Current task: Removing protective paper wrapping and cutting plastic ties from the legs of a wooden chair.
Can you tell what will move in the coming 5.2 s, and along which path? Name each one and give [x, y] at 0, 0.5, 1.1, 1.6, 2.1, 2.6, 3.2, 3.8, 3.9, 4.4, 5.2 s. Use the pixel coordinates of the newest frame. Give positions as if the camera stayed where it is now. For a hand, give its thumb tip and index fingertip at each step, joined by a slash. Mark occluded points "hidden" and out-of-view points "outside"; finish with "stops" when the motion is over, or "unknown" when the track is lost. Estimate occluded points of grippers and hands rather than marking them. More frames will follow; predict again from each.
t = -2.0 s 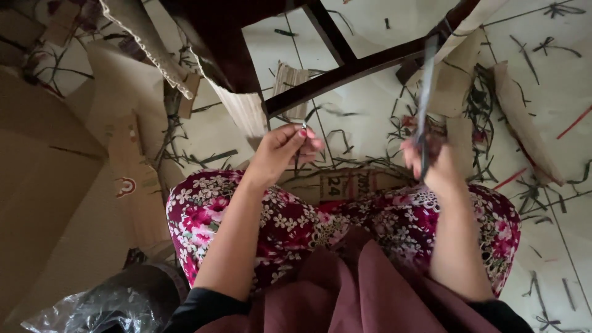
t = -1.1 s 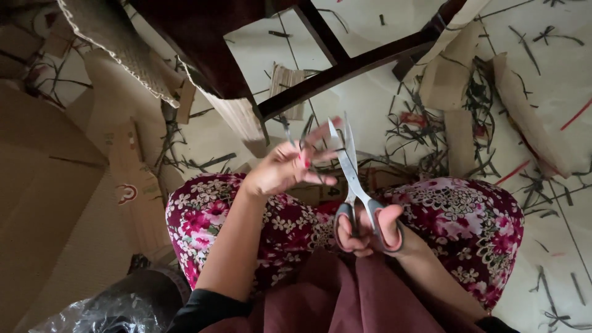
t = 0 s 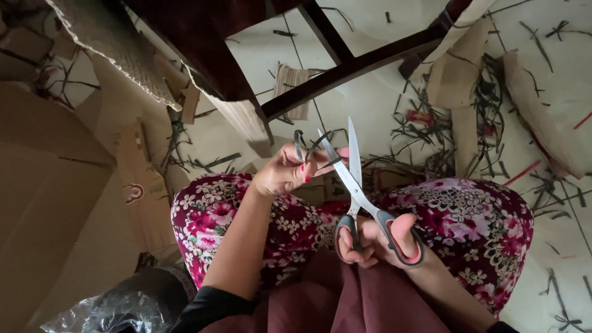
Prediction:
scissors with dark handles: [358, 197] [357, 194] [358, 189] [405, 197] [372, 134] [395, 117] [443, 100] [403, 172] [367, 207] [342, 206] [345, 184]
black plastic string: [309, 148] [310, 145] [308, 147] [304, 135] [318, 134] [348, 156] [352, 156] [300, 123] [298, 123] [295, 127] [288, 125]
left hand: [306, 169]/[302, 181] [303, 165]/[303, 176] [308, 166]/[306, 176] [309, 156]/[309, 163] [317, 147]/[323, 158] [351, 179]/[356, 185] [341, 176]/[347, 183] [297, 126]/[309, 129] [295, 124]/[306, 124] [287, 124]/[295, 123] [277, 121]/[290, 122]
right hand: [406, 220]/[344, 242] [411, 219]/[359, 242] [408, 217]/[354, 238] [396, 227]/[396, 222] [350, 157]/[356, 153] [357, 142]/[358, 147] [407, 110]/[410, 115] [413, 194]/[373, 199] [405, 255]/[359, 240] [391, 213]/[339, 250] [382, 195]/[333, 221]

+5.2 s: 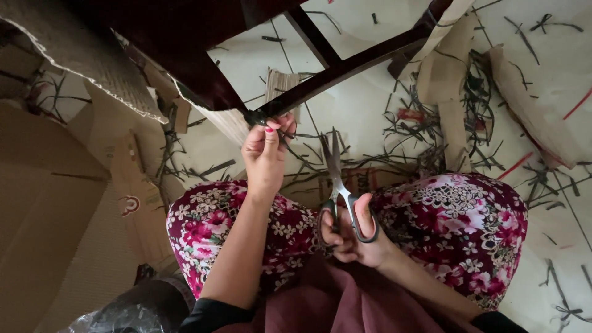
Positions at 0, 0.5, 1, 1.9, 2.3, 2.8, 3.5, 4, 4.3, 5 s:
scissors with dark handles: [338, 185] [339, 185] [339, 198] [348, 207] [348, 206] [372, 177] [349, 152] [349, 154] [373, 123] [402, 105]
black plastic string: [278, 130] [285, 134] [273, 125] [303, 154] [306, 153] [310, 151] [304, 152] [310, 146] [324, 157] [326, 153]
left hand: [267, 126]/[279, 126] [267, 127]/[280, 129] [272, 129]/[287, 129] [320, 169]/[322, 178] [324, 166]/[325, 181] [319, 165]/[321, 180] [319, 154]/[317, 172] [321, 146]/[328, 161] [336, 173]/[335, 162] [320, 162]/[323, 174]
right hand: [374, 194]/[327, 222] [367, 197]/[331, 222] [361, 219]/[339, 237] [396, 238]/[355, 250] [381, 229]/[347, 251] [397, 204]/[361, 216] [332, 172]/[335, 170] [322, 169]/[326, 168] [340, 148]/[345, 167] [365, 131]/[373, 138]

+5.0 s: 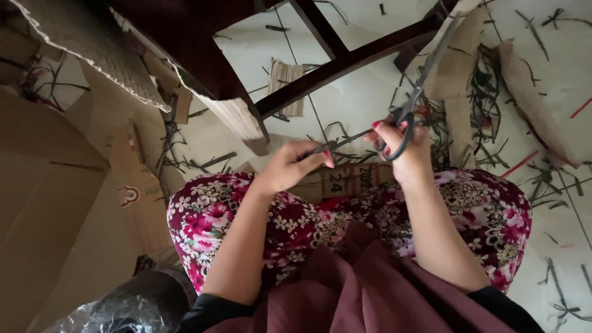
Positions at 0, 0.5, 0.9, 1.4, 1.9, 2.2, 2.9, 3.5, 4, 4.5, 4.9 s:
scissors with dark handles: [413, 97] [410, 104] [378, 159] [344, 145] stops
black plastic string: [333, 145] [299, 132] [290, 131] [335, 153] [335, 139] [322, 134] [310, 86] [285, 77] [283, 78] [278, 85] [296, 77]
left hand: [327, 154]/[329, 166] [301, 137]/[310, 146] [303, 135]/[309, 128] [347, 165]/[343, 161] [320, 150]/[318, 134] [293, 134]/[304, 145] [231, 111]/[223, 99] [217, 106]/[219, 93] [203, 101]/[212, 83] [196, 105]/[218, 78] [257, 130]/[241, 113]
right hand: [373, 124]/[381, 131] [384, 128]/[398, 133] [372, 165]/[392, 179] [349, 130]/[363, 144] [349, 129]/[350, 129] [343, 139]/[339, 138] [362, 68]/[360, 62] [318, 44]/[316, 43] [301, 63]/[291, 66] [304, 81]/[297, 77] [331, 76]/[322, 76]

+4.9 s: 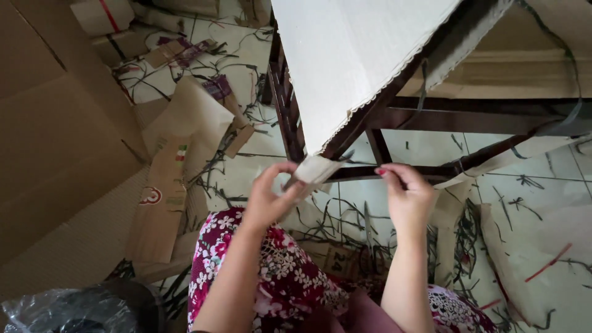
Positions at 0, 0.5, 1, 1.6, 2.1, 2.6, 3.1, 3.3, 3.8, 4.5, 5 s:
black plastic string: [357, 163] [322, 173] [323, 174] [323, 173] [321, 176] [318, 174] [277, 167] [301, 171] [335, 179] [328, 201] [308, 194]
small corrugated cardboard wrap: [313, 174] [316, 212] [315, 208] [309, 195] [309, 197] [305, 200] [318, 188] [324, 173] [337, 172] [344, 170] [346, 169]
left hand: [305, 187]/[298, 170] [303, 204]/[308, 201] [304, 189]/[307, 184] [304, 155]/[312, 144] [309, 152]/[312, 143] [292, 167]/[297, 169] [293, 174]/[301, 182] [306, 184]/[310, 187] [329, 185]/[326, 180] [329, 185]/[330, 183] [325, 186]/[325, 187]
right hand: [384, 172]/[380, 170] [391, 148]/[393, 145] [377, 150]/[343, 155] [388, 148]/[336, 135] [392, 151]/[331, 137] [365, 170]/[339, 162] [320, 186]/[334, 181] [326, 168]/[348, 170] [346, 193]/[342, 187] [325, 212]/[326, 210] [338, 198]/[320, 190]

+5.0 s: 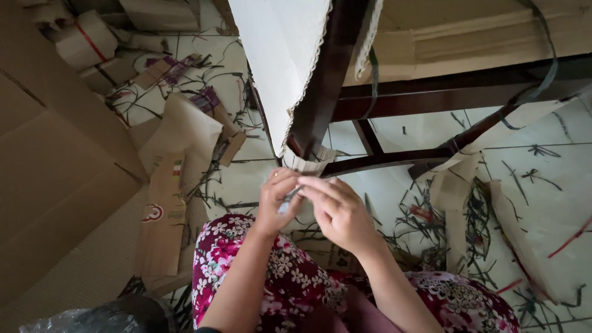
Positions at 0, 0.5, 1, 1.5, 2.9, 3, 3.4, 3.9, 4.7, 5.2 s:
black plastic string: [292, 192] [304, 190] [294, 184] [293, 176] [288, 178] [290, 178] [301, 169] [304, 174] [301, 175] [295, 174]
left hand: [309, 183]/[311, 183] [298, 174]/[299, 172] [295, 174]/[293, 174] [295, 183]/[283, 171] [244, 173]/[253, 179] [247, 174]/[256, 177] [289, 182]/[288, 176] [300, 176]/[298, 171] [295, 174]/[294, 179] [294, 181]/[281, 170]
right hand: [322, 194]/[302, 187] [322, 184]/[307, 185] [302, 187]/[300, 181] [306, 186]/[303, 189] [321, 174]/[321, 182] [317, 173]/[316, 179] [316, 173]/[314, 177] [313, 194]/[313, 198] [308, 180]/[302, 180] [311, 178]/[303, 175]

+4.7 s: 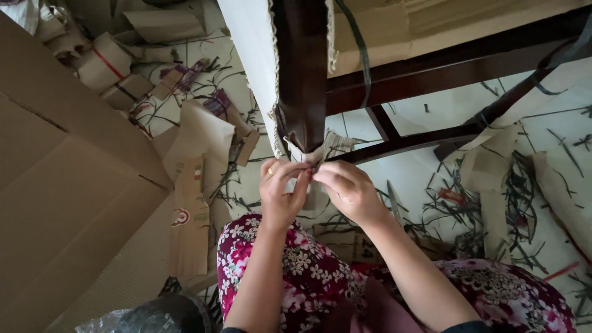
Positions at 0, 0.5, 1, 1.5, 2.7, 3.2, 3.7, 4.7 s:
scissors with dark handles: [393, 203] [393, 203] [393, 203] [393, 203] [393, 203] [393, 218] [412, 259] [345, 212]
black plastic string: [312, 167] [306, 167] [307, 170] [306, 171] [309, 187] [295, 176] [304, 179] [314, 176]
left hand: [305, 167]/[305, 172] [306, 174]/[290, 165] [304, 176]/[284, 172] [305, 175]/[282, 169] [307, 202]/[308, 187] [275, 198]/[274, 197] [310, 180]/[290, 173] [311, 195]/[312, 215]
right hand: [320, 171]/[313, 173] [325, 169]/[315, 166] [321, 168]/[311, 170] [315, 176]/[314, 176] [329, 225]/[325, 218] [405, 238]/[405, 241] [410, 271]/[410, 261] [379, 238]/[381, 245]

